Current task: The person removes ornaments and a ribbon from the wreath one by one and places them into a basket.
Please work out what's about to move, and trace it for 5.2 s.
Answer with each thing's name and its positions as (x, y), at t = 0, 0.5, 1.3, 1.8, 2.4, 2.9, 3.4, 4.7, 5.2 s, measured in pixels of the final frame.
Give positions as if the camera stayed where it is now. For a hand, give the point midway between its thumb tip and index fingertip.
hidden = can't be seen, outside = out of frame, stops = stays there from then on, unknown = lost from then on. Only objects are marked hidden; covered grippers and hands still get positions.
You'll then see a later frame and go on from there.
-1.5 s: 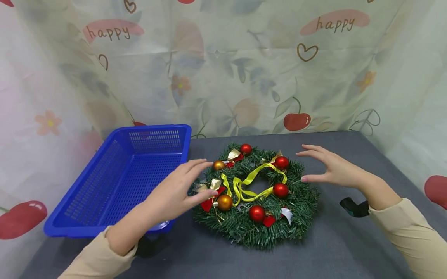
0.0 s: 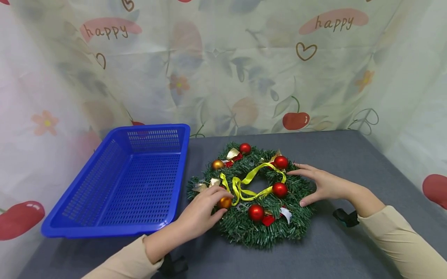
gold ball ornament: (224, 202) (224, 202) (227, 201) (222, 191) (217, 180) (205, 168) (193, 157) (164, 141) (162, 143)
left hand: (231, 201) (230, 202) (232, 200) (228, 191) (222, 181) (210, 169) (196, 157) (169, 139) (167, 142)

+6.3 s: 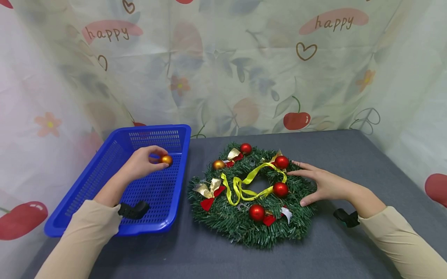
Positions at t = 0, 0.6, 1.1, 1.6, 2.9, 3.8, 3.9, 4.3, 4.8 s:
gold ball ornament: (166, 160) (168, 167) (171, 182) stops
red ball ornament: (257, 212) (257, 212) (257, 212) (257, 212) (257, 212) (250, 213) (248, 213) (242, 213) (237, 209)
left hand: (170, 159) (170, 162) (182, 158) (219, 183) (261, 213) (253, 211) (251, 211) (245, 211) (241, 208)

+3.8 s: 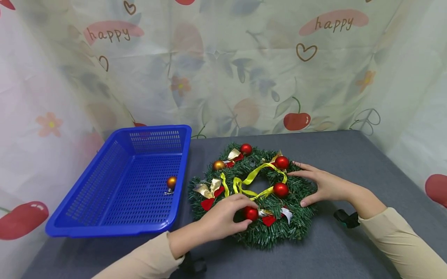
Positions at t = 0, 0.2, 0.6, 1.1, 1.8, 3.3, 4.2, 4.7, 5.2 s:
red ball ornament: (251, 213) (248, 213) (242, 213) (237, 209) (233, 201) (214, 173) (189, 156) (177, 151) (171, 148)
left hand: (254, 211) (251, 211) (246, 211) (241, 208) (237, 202) (216, 173) (191, 155) (180, 151) (173, 147)

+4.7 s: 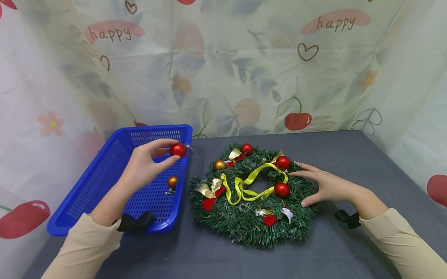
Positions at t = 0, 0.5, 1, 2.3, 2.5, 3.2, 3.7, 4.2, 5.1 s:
red ball ornament: (178, 151) (172, 148) (168, 147) (168, 158) (169, 160) (152, 166) stops
left hand: (181, 150) (174, 147) (169, 146) (171, 157) (173, 159) (173, 160) (185, 150) (213, 153) (227, 160)

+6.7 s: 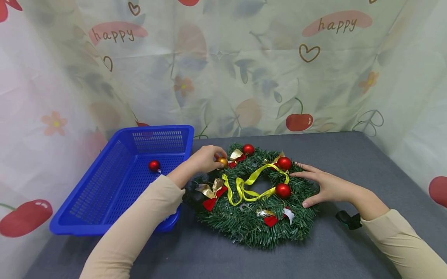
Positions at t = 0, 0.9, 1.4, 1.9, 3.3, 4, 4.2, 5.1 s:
gold ball ornament: (222, 162) (221, 163) (218, 166) (217, 166) (200, 159) (188, 157) (183, 156) (165, 155)
left hand: (225, 162) (224, 161) (221, 163) (219, 163) (202, 157) (190, 154) (184, 153) (166, 152)

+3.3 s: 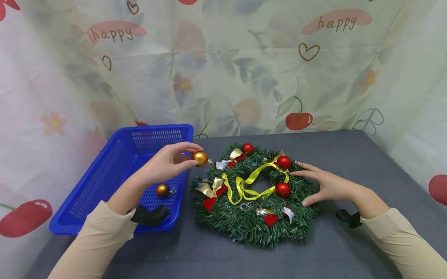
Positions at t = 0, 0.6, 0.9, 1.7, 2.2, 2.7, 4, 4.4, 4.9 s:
gold ball ornament: (200, 158) (187, 156) (182, 155) (164, 154) (159, 158) (160, 167) (170, 197) (170, 197) hidden
left hand: (201, 157) (189, 154) (183, 153) (166, 151) (162, 156) (163, 165) (164, 171) (178, 159) (220, 178)

